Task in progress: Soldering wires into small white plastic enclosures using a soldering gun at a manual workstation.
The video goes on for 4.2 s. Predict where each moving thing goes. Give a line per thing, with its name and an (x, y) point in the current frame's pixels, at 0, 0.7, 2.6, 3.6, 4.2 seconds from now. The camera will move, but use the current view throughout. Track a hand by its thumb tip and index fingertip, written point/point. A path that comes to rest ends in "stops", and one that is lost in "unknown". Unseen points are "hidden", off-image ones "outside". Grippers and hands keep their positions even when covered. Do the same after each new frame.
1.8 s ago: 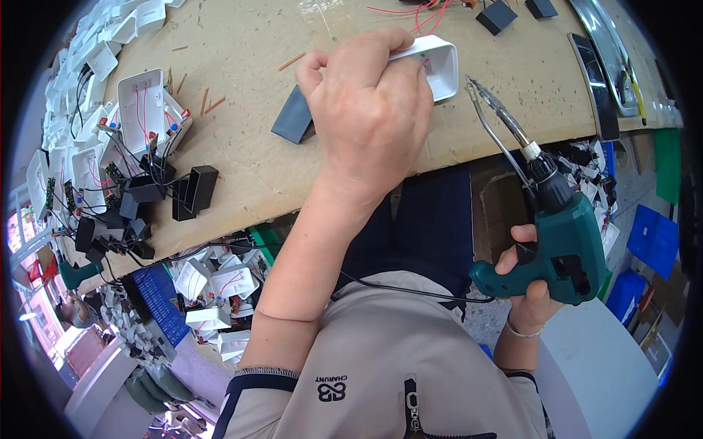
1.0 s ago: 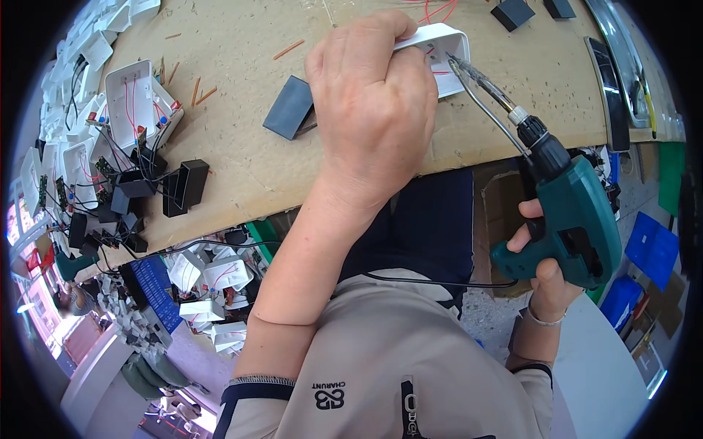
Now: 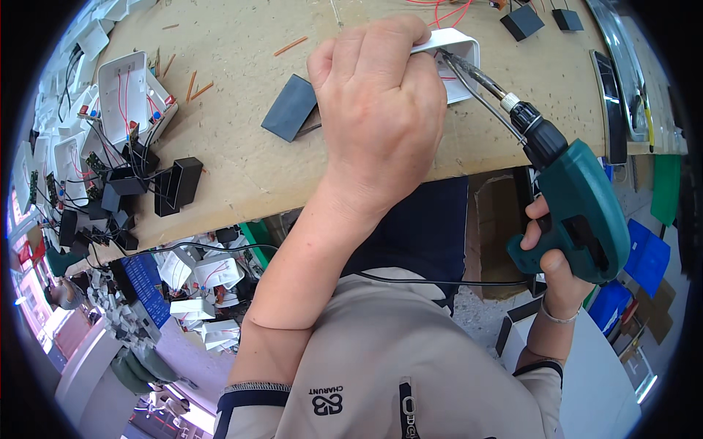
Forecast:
teal soldering gun: (578, 201) (582, 198) (582, 206) (583, 151) hidden
white plastic enclosure: (448, 64) (450, 64) (449, 64) (443, 68) (452, 78)
left hand: (421, 70)/(419, 69) (422, 70)/(423, 68) (423, 69)/(425, 64) (422, 81)/(421, 67) (434, 94)/(425, 89)
right hand: (549, 259)/(553, 183) (548, 254)/(559, 186) (547, 262)/(563, 184) (607, 205)/(560, 108) unknown

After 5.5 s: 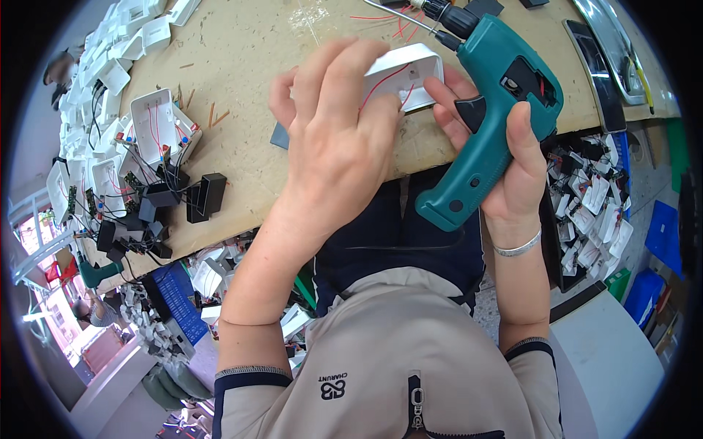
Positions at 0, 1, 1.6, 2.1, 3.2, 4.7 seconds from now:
teal soldering gun: hidden (497, 84) (549, 117) (555, 227) (538, 197) hidden
left hand: (382, 116)/(384, 105) (393, 114)/(394, 107) (393, 90)/(388, 89) (391, 88)/(390, 85) (393, 85)/(389, 82) (411, 67)/(399, 64)

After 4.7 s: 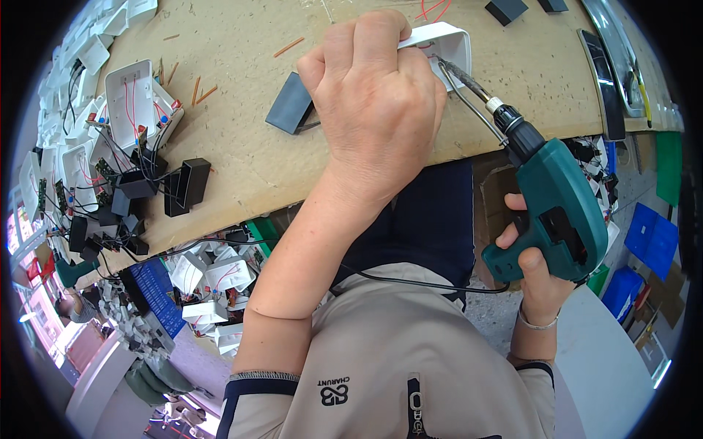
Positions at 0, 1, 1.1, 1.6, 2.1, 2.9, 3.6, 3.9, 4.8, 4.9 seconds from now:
teal soldering gun: hidden (578, 230) (582, 232) (593, 215) (598, 207) (601, 181) (620, 196) (624, 219) (617, 215) (615, 215)
white plastic enclosure: (437, 57) (433, 51) (429, 49) (427, 65) (53, 117) (76, 115) (93, 115) stops
white plastic enclosure: hidden hidden hidden outside outside outside (421, 37) (427, 64) (407, 40) (407, 40)
black box with wired circuit board: hidden hidden outside outside outside outside outside outside outside (233, 59)
left hand: (443, 52)/(432, 47) (413, 65)/(408, 62) (409, 72)/(402, 68) (416, 116)/(409, 43) (93, 127)/(43, 143) outside (391, 81)/outside (421, 119)/(428, 20) outside (239, 11)/(244, 1)

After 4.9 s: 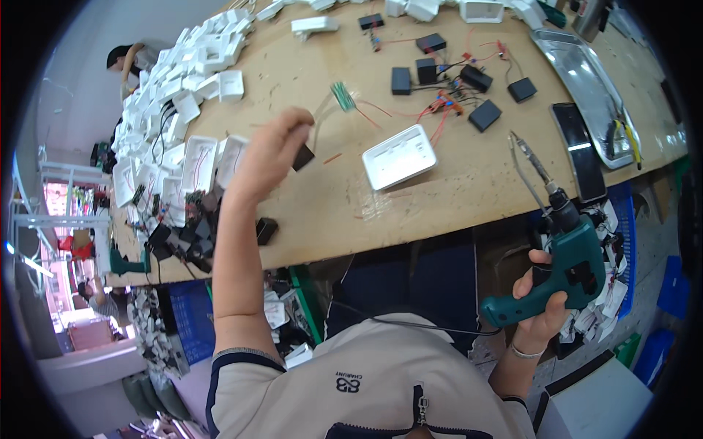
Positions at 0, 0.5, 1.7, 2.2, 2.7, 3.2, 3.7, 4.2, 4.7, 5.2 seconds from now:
teal soldering gun: (574, 261) (524, 185) (480, 187) (485, 188) (522, 277) (495, 277) (493, 269) (492, 258) stops
white plastic enclosure: (399, 157) (399, 157) (400, 165) (407, 159) (418, 156) (423, 156) (425, 156) stops
black box with wired circuit board: (301, 157) (312, 188) (325, 216) stops
left hand: (306, 129)/(309, 121) (355, 140)/(359, 123) (409, 201)/(408, 193) (405, 178)/(400, 174) (406, 166)/(400, 164) (406, 164)/(402, 163) (410, 164)/(405, 162) (414, 160)/(408, 158) stops
right hand: (562, 299)/(562, 240) (537, 218)/(499, 159) (492, 207)/(464, 161) (496, 214)/(470, 163) (499, 313)/(513, 253) (462, 308)/(483, 262) (460, 298)/(483, 258) (457, 289)/(483, 250) (451, 292)/(477, 257) (450, 292)/(478, 255)

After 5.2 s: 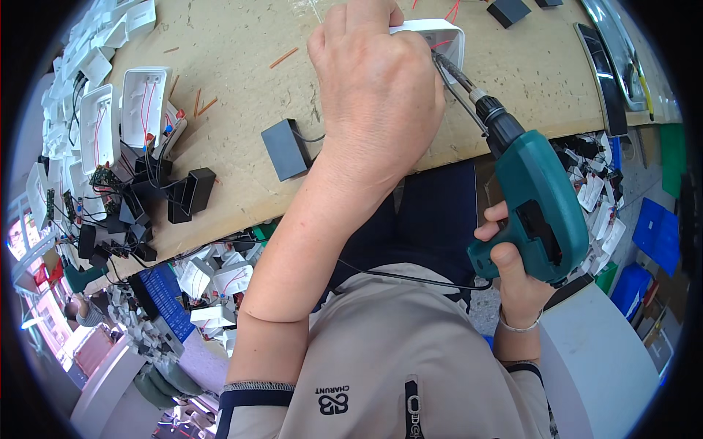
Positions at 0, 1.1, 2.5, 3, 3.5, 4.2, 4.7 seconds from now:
teal soldering gun: (538, 196) (542, 204) (564, 113) (542, 77) (599, 150) (555, 236) (548, 205)
left hand: (421, 53)/(408, 50) (426, 38)/(416, 35) (431, 75)/(427, 60) (422, 83)/(430, 68) (405, 58)/(401, 60) (406, 50)/(405, 49) (406, 50)/(404, 48)
right hand: (484, 249)/(514, 194) (489, 258)/(523, 191) (599, 165)/(530, 74) (581, 114)/(494, 54) (609, 212)/(561, 117) (524, 290)/(515, 205) (516, 256)/(519, 181)

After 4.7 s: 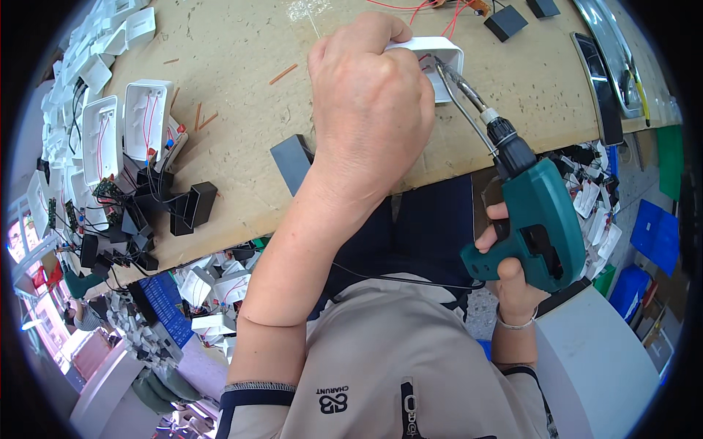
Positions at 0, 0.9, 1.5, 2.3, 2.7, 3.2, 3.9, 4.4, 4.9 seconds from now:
teal soldering gun: (542, 219) (540, 208) (538, 209) (538, 209) (536, 218) (561, 249) (589, 243) (587, 245) (590, 208)
white plastic enclosure: (429, 67) (433, 68) (433, 67) (433, 67) (432, 67) (429, 61) (411, 37) (94, 121) (131, 90)
left hand: (408, 69)/(406, 66) (409, 69)/(409, 63) (414, 75)/(413, 72) (413, 74)/(413, 70) (412, 76)/(411, 74) (407, 63)/(405, 57) (370, 104)/(343, 44) (83, 165)/(62, 167) (105, 31)/(102, 41)
right hand: (509, 268)/(514, 195) (498, 257)/(521, 196) (492, 261)/(519, 192) (485, 261)/(522, 195) (494, 268)/(523, 193) (526, 301)/(537, 211) (564, 281)/(574, 211) (562, 288)/(572, 210) (577, 256)/(573, 181)

